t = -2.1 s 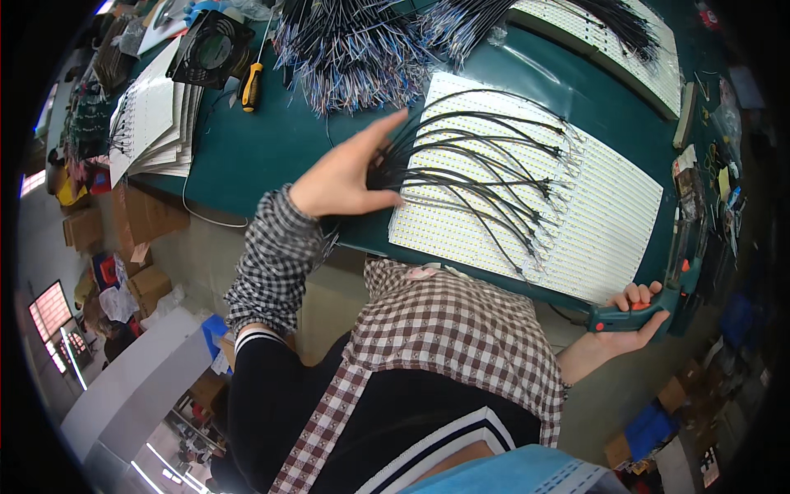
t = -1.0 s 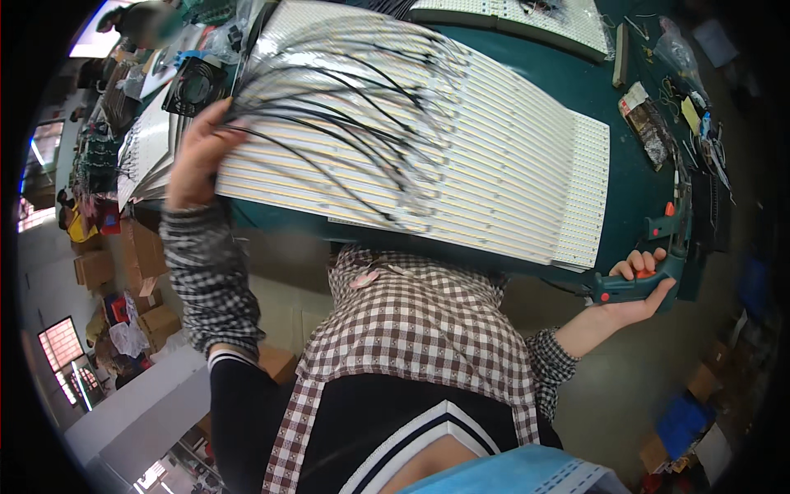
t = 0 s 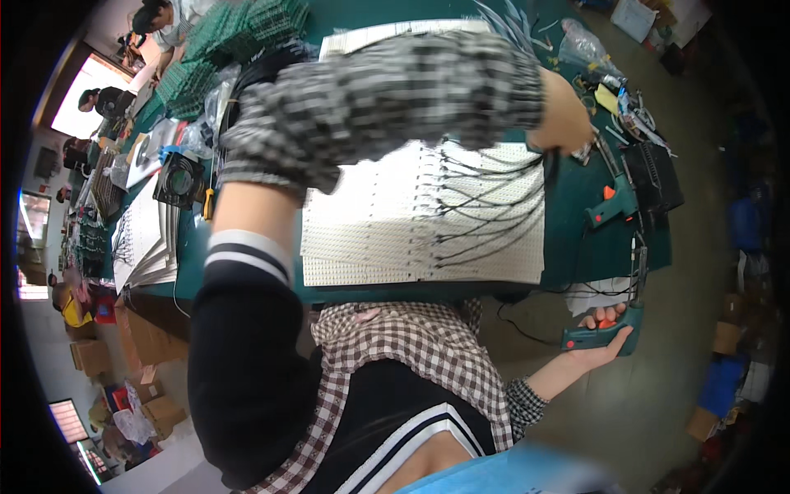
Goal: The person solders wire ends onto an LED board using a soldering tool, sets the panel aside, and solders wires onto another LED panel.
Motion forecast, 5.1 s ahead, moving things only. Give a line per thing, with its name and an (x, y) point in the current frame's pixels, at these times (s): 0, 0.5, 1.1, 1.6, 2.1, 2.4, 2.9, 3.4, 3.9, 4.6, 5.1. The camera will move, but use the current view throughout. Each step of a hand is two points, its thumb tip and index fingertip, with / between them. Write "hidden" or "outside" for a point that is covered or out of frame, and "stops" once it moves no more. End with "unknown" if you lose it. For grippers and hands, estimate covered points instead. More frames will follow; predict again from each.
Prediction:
white LED panel: (422, 207) (418, 217) (438, 242) (429, 245) stops
bundle of black wires: (500, 198) (336, 211) (339, 256) (358, 260) stops
green soldering gun: (623, 326) (596, 257) (610, 254) (618, 204) (598, 172) (551, 208) (547, 213) (529, 233) (518, 238) (516, 239) (527, 239)
left hand: (536, 140)/(542, 141) (262, 223)/(281, 201) (253, 257)/(265, 236) (400, 189)/(395, 179) (401, 176)/(398, 175) (409, 183)/(405, 182) stops
right hand: (629, 328)/(621, 304) (601, 252)/(576, 236) (608, 255)/(586, 241) (628, 209)/(591, 191) (610, 178)/(573, 163) (558, 214)/(530, 202) (535, 224)/(525, 212) (505, 244)/(506, 233) (490, 251)/(496, 239) (487, 251)/(495, 239) (500, 251)/(502, 240)

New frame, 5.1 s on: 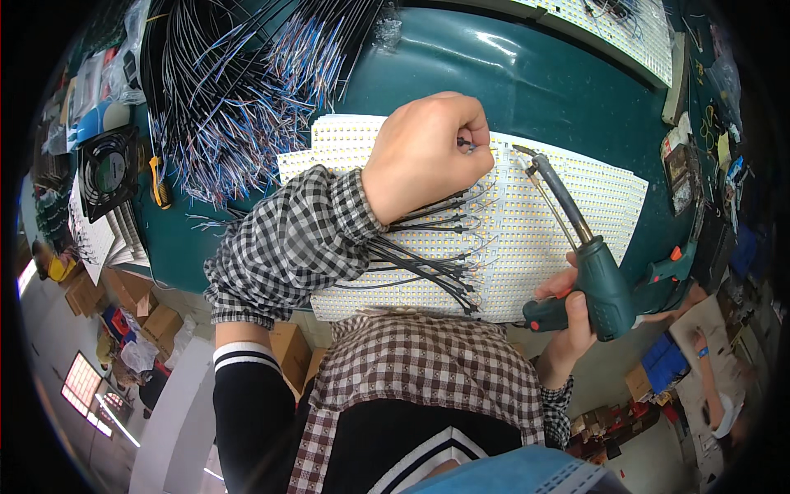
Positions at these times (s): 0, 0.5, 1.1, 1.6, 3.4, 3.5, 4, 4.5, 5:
bundle of black wires: (397, 245) (396, 248) (407, 240) (410, 255) (405, 250) (404, 253) (410, 257) (411, 264) (416, 265)
green soldering gun: (601, 285) (609, 292) (616, 298) (619, 300) (614, 270) (618, 280) (623, 287) (620, 301) (616, 300)
left hand: (480, 151)/(474, 143) (466, 167)/(465, 153) (476, 165)/(482, 152) (482, 169)/(478, 157) (478, 172)/(474, 160) (478, 177)/(475, 162) (475, 166)/(467, 159) (484, 176)/(479, 167) (483, 172)/(480, 165)
right hand: (574, 295)/(571, 253) (588, 301)/(582, 258) (596, 302)/(591, 262) (596, 302)/(592, 264) (608, 279)/(596, 243) (610, 288)/(602, 254) (614, 304)/(608, 259) (609, 317)/(595, 269) (602, 313)/(592, 270)

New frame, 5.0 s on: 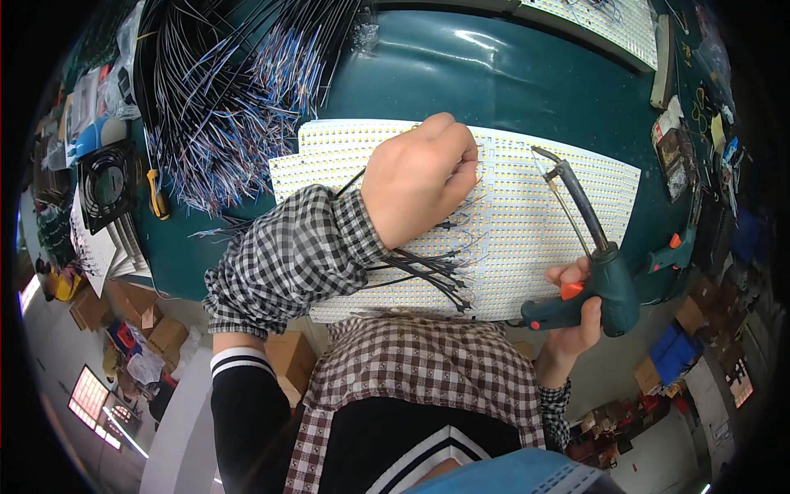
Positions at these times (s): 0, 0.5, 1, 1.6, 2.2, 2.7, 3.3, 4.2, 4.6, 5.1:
bundle of black wires: (405, 258) (403, 259) (404, 259) (404, 260) (343, 211) (399, 258) (401, 262) (403, 264) (402, 264) (328, 214)
green soldering gun: (611, 288) (590, 292) (582, 290) (587, 293) (596, 297) (592, 301) (577, 303) (573, 302) (578, 302) (589, 307)
left hand: (467, 164)/(463, 157) (465, 165)/(461, 158) (465, 166)/(461, 159) (463, 166)/(463, 159) (455, 196)/(454, 187) (460, 176)/(458, 167) (463, 177)/(462, 170) (465, 176)/(463, 170) (463, 178)/(462, 168) (451, 196)/(451, 187)
right hand: (597, 302)/(586, 258) (566, 308)/(559, 264) (549, 303)/(549, 261) (558, 306)/(555, 263) (572, 308)/(564, 266) (569, 312)/(568, 267) (547, 316)/(545, 273) (540, 312)/(542, 270) (550, 312)/(546, 272) (565, 316)/(561, 275)

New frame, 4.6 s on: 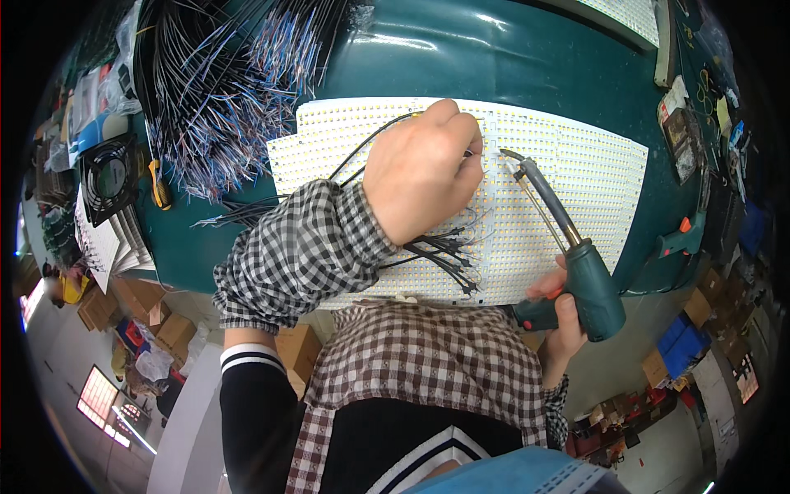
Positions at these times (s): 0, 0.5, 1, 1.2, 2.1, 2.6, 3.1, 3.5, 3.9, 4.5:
bundle of black wires: (407, 246) (330, 194) (340, 190) (341, 189) (345, 192) (348, 191) (348, 190) (349, 190) (336, 195) (338, 202)
green soldering gun: (591, 287) (602, 292) (600, 295) (595, 297) (585, 300) (579, 300) (576, 299) (581, 302) (587, 302) (593, 301)
left hand: (469, 157)/(468, 146) (458, 174)/(457, 164) (472, 171)/(464, 162) (466, 169)/(461, 161) (468, 173)/(465, 168) (467, 172)/(465, 167) (468, 172)/(466, 166) (468, 172)/(466, 168) (464, 198)/(462, 187) (447, 198)/(445, 193)
right hand: (562, 296)/(558, 255) (577, 301)/(573, 259) (576, 305)/(573, 260) (571, 307)/(571, 261) (553, 313)/(557, 268) (546, 313)/(547, 269) (543, 310)/(544, 267) (548, 313)/(550, 268) (557, 313)/(556, 268) (570, 311)/(569, 265)

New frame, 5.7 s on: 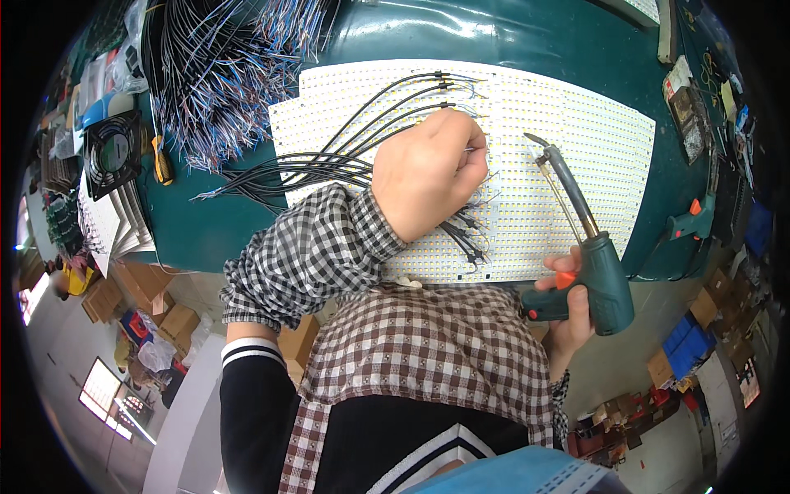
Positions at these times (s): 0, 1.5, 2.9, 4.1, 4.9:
green soldering gun: (604, 280) (585, 287) (596, 286) (596, 292) (576, 288)
left hand: (475, 154)/(472, 145) (476, 154)/(472, 149) (468, 190)/(475, 169) (469, 164)/(464, 158) (466, 161)/(462, 157)
right hand: (579, 288)/(577, 244) (554, 297)/(551, 254) (569, 296)/(565, 252) (571, 302)/(568, 255) (546, 297)/(544, 256)

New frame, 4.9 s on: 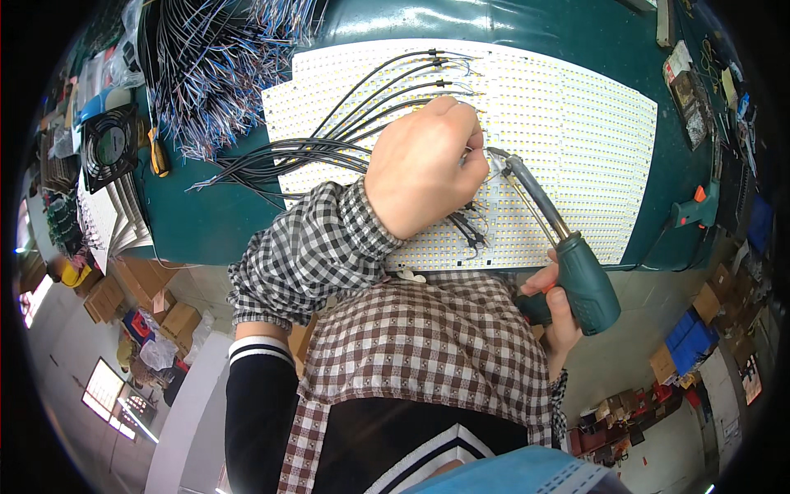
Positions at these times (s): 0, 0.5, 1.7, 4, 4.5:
bundle of black wires: (342, 147) (339, 148) (330, 160) (333, 160) (327, 163)
green soldering gun: (584, 282) (588, 281) (607, 283) (583, 291) (591, 288)
left hand: (469, 148)/(465, 144) (469, 149)/(463, 144) (451, 213)/(447, 196) (465, 158)/(463, 153) (458, 191)/(450, 182)
right hand: (553, 290)/(550, 249) (557, 293)/(555, 249) (580, 291)/(577, 247) (547, 300)/(548, 257) (561, 298)/(559, 254)

